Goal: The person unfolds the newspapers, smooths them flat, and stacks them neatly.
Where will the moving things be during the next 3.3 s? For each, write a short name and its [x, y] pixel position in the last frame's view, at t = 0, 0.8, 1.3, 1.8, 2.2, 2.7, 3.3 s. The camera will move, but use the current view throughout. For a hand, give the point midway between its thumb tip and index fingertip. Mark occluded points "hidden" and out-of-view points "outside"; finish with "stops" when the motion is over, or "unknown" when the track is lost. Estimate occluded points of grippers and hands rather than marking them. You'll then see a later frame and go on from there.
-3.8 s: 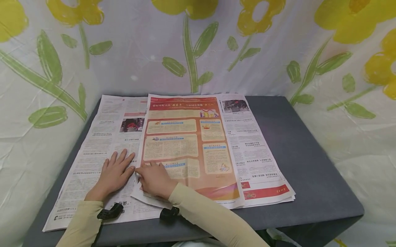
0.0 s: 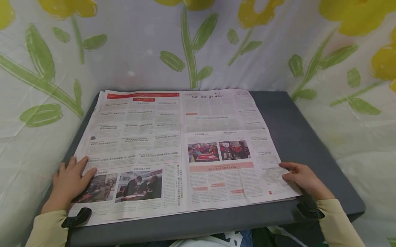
left hand: [89, 162] [88, 158] [151, 137] [185, 135] [183, 137] [148, 135] unknown
right hand: [277, 170] [278, 167] [239, 140] [189, 140] [191, 141] [230, 135] [247, 135]

